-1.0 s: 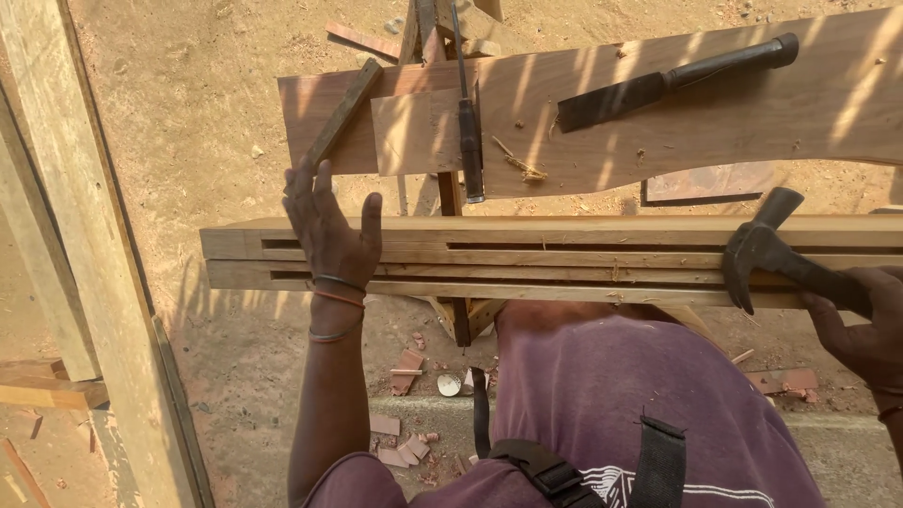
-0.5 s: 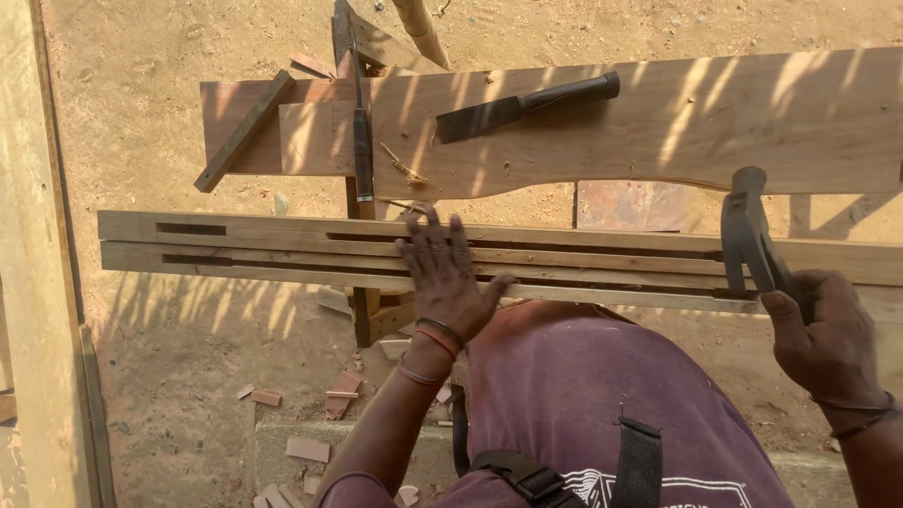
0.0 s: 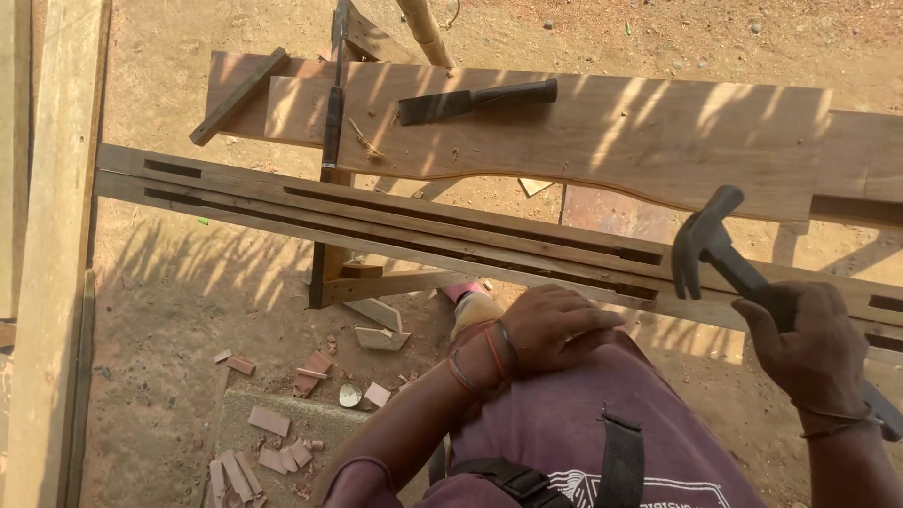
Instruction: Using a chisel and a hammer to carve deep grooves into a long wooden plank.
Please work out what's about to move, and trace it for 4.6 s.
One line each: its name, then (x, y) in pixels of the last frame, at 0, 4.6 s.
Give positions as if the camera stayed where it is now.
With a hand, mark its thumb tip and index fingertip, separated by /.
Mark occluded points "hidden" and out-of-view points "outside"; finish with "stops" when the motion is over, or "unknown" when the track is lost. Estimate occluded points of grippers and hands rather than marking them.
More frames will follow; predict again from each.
black claw hammer: (762, 296) (660, 295)
left hand: (602, 341)/(616, 319) (259, 109)/(254, 100)
right hand: (736, 307)/(775, 303) (631, 312)/(667, 277)

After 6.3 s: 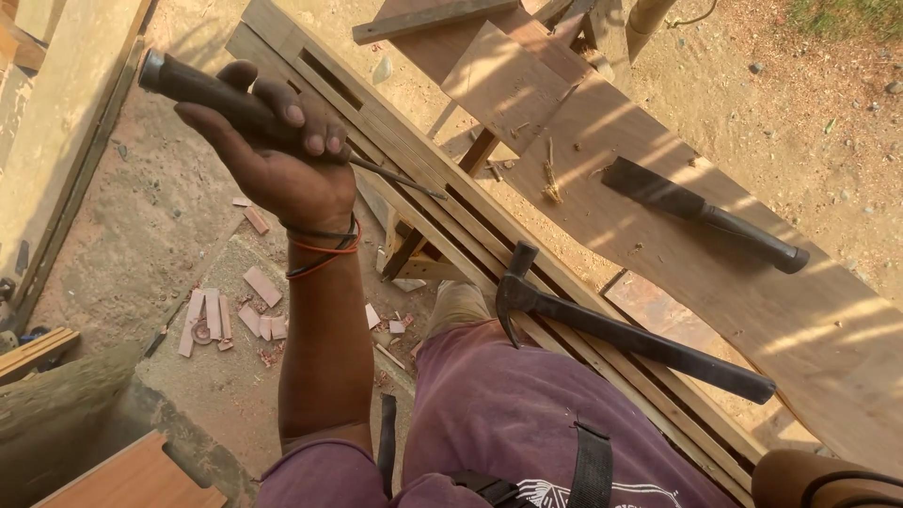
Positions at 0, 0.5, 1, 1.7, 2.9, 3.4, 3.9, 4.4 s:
black claw hammer: (614, 332) (614, 332) (614, 332) (585, 325) (582, 325) (581, 325) (619, 302) (660, 124)
narrow chisel: (282, 130) (292, 131) (305, 117) (306, 117) (309, 121) (307, 121) (319, 98) (340, 123)
left hand: (185, 123)/(256, 79) (198, 127)/(272, 86) (225, 123)/(298, 89) (238, 113)/(319, 102) (236, 116)/(320, 105) (234, 114)/(319, 105) (345, 58)/(337, 46) (374, 92)/(369, 104)

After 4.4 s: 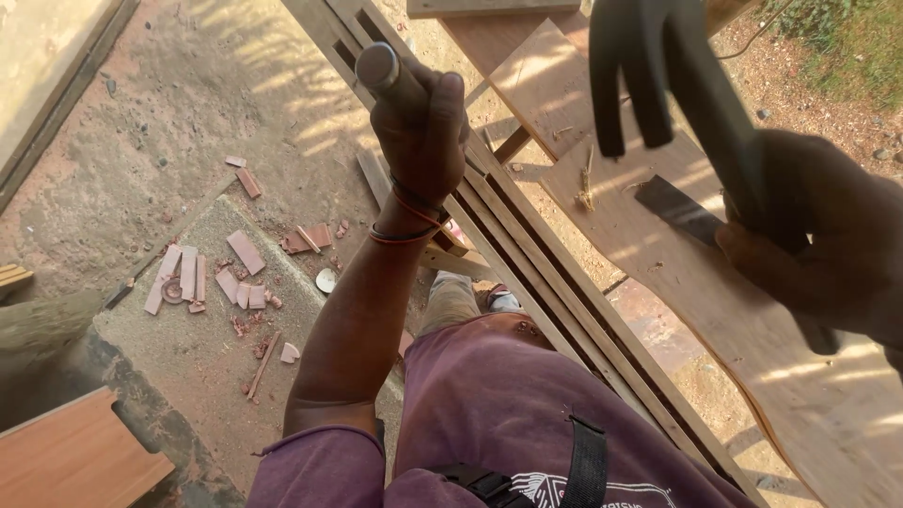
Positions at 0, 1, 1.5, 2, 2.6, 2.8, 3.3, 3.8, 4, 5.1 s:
black claw hammer: (734, 155) (589, 72) (600, 75) (597, 126) (596, 138) (596, 94) (595, 135) (589, 152) (569, 124) (560, 131)
narrow chisel: (412, 104) (415, 125) (420, 133) (445, 159) (448, 162) (431, 144) (439, 164) (437, 151) (441, 157) (419, 141)
left hand: (454, 78)/(445, 89) (455, 102)/(452, 113) (454, 108)/(445, 117) (460, 114)/(455, 127) (463, 116)/(463, 140) (460, 117)/(456, 146) (451, 119)/(446, 153) (449, 114)/(448, 128) (451, 113)/(448, 150) (444, 106)/(445, 139)
right hand: (715, 240)/(731, 182) (665, 84)/(678, 53) (641, 79)/(645, 58) (629, 103)/(636, 85) (618, 107)/(635, 94) (644, 86)/(666, 66) (625, 119)/(640, 104) (624, 131)/(642, 118) (624, 122)/(635, 102) (615, 136)/(622, 119)

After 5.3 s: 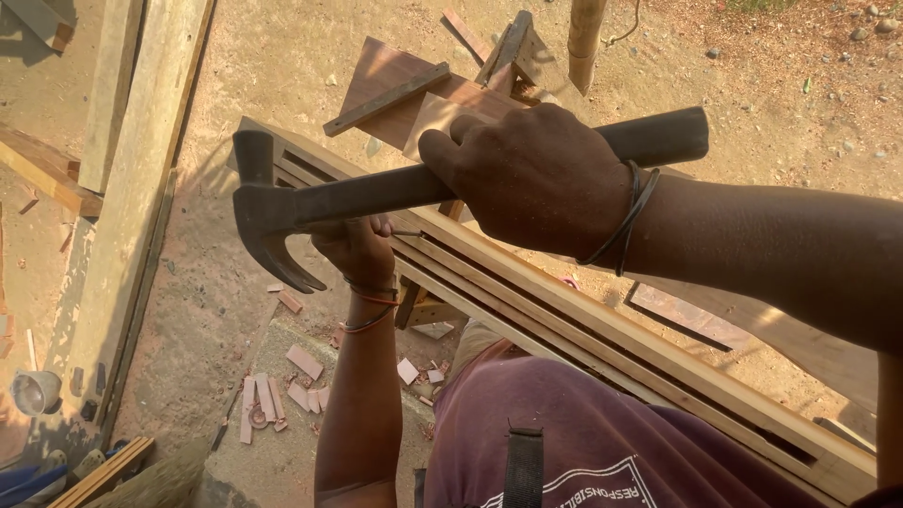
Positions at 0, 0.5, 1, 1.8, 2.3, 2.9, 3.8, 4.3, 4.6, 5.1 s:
black claw hammer: (430, 183) (490, 212) (611, 310) (610, 313) (609, 313) (610, 315) (607, 312) (560, 200) (351, 172) (279, 180)
narrow chisel: (346, 227) (347, 231) (340, 205) (317, 198) (315, 199) (317, 202) (313, 225) (335, 212) (346, 215) (350, 223)
left hand: (348, 196)/(368, 222) (316, 235)/(355, 210) (265, 191)/(318, 183) (262, 200)/(315, 183) (261, 204)/(314, 181) (262, 205)/(315, 182) (263, 248)/(310, 210) (344, 193)/(344, 189) (356, 193)/(358, 189) (366, 193)/(366, 195)
right hand: (450, 175)/(458, 160) (515, 222)/(535, 212) (603, 335)/(631, 312) (606, 335)/(631, 317) (606, 335)/(629, 316) (605, 335)/(628, 316) (605, 334)/(629, 317) (572, 249)/(592, 220) (439, 238)/(464, 171) (401, 250)/(431, 168)

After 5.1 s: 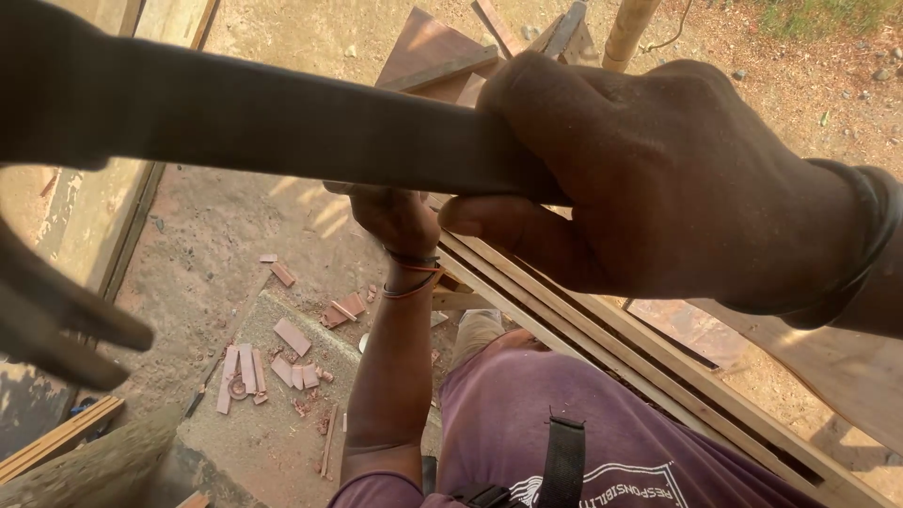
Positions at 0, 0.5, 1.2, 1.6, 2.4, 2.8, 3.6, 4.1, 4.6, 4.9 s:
black claw hammer: (353, 134) (455, 186) (388, 214) (474, 220) (514, 225) (501, 222) (528, 238) (616, 233) (628, 329) (626, 322)
narrow chisel: (374, 193) (371, 185) (366, 173) (381, 187) hidden hidden (428, 201) (394, 197) (362, 164) (350, 165)
left hand: (396, 164)/(394, 167) (411, 184)/(414, 180) (420, 183)/(411, 181) (423, 187)/(405, 182) (413, 180)/(406, 182) (420, 191)/(414, 184) (445, 208)/(430, 191) (408, 207)/(415, 183) (317, 140)/(369, 148) (282, 158)/(345, 147)
right hand: (476, 234)/(521, 146) (516, 248)/(542, 185) (510, 273)/(550, 204) (523, 271)/(544, 220) (527, 264)/(563, 226) (521, 267)/(553, 232) (556, 289)/(584, 247) (625, 279)/(644, 260) (624, 348)/(650, 333) (628, 349)/(646, 331)

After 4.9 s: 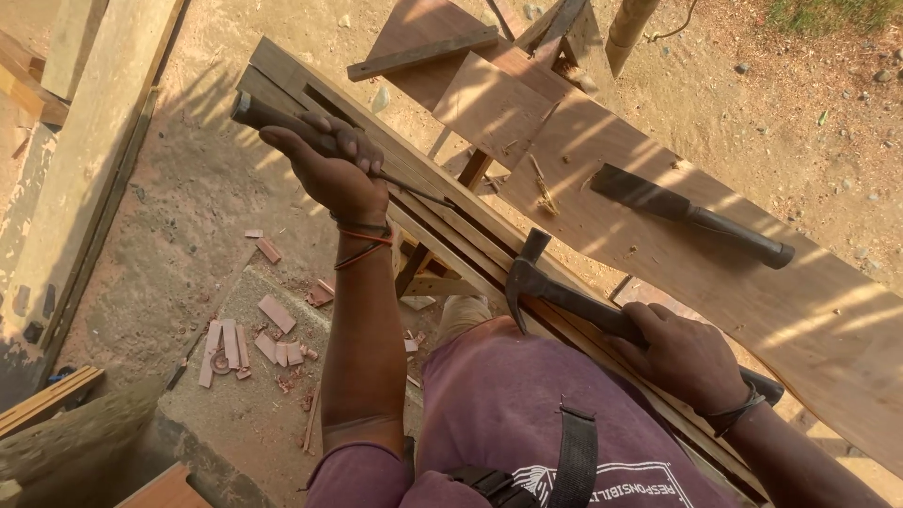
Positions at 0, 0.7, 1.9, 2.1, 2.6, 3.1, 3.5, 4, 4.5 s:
black claw hammer: (611, 319) (609, 321) (609, 321) (610, 320) (516, 134) (450, 181) (472, 198) (452, 195) (339, 181)
narrow chisel: (336, 150) (332, 148) (390, 116) (344, 133) (365, 159) (360, 147) (365, 164) (356, 163) hidden
left hand: (265, 138)/(332, 130) (276, 143)/(333, 128) (379, 116)/(415, 97) (342, 133)/(378, 122) (386, 152)/(387, 147) (416, 156)/(398, 143) (402, 153)/(387, 158) (416, 171)/(391, 165) (429, 176)/(386, 161)
right hand: (611, 346)/(630, 329) (606, 345)/(621, 323) (606, 345)/(621, 322) (609, 344)/(627, 324) (562, 230)/(588, 165) (495, 239)/(525, 184) (471, 240)/(510, 196) (464, 240)/(496, 188) (443, 252)/(480, 192)

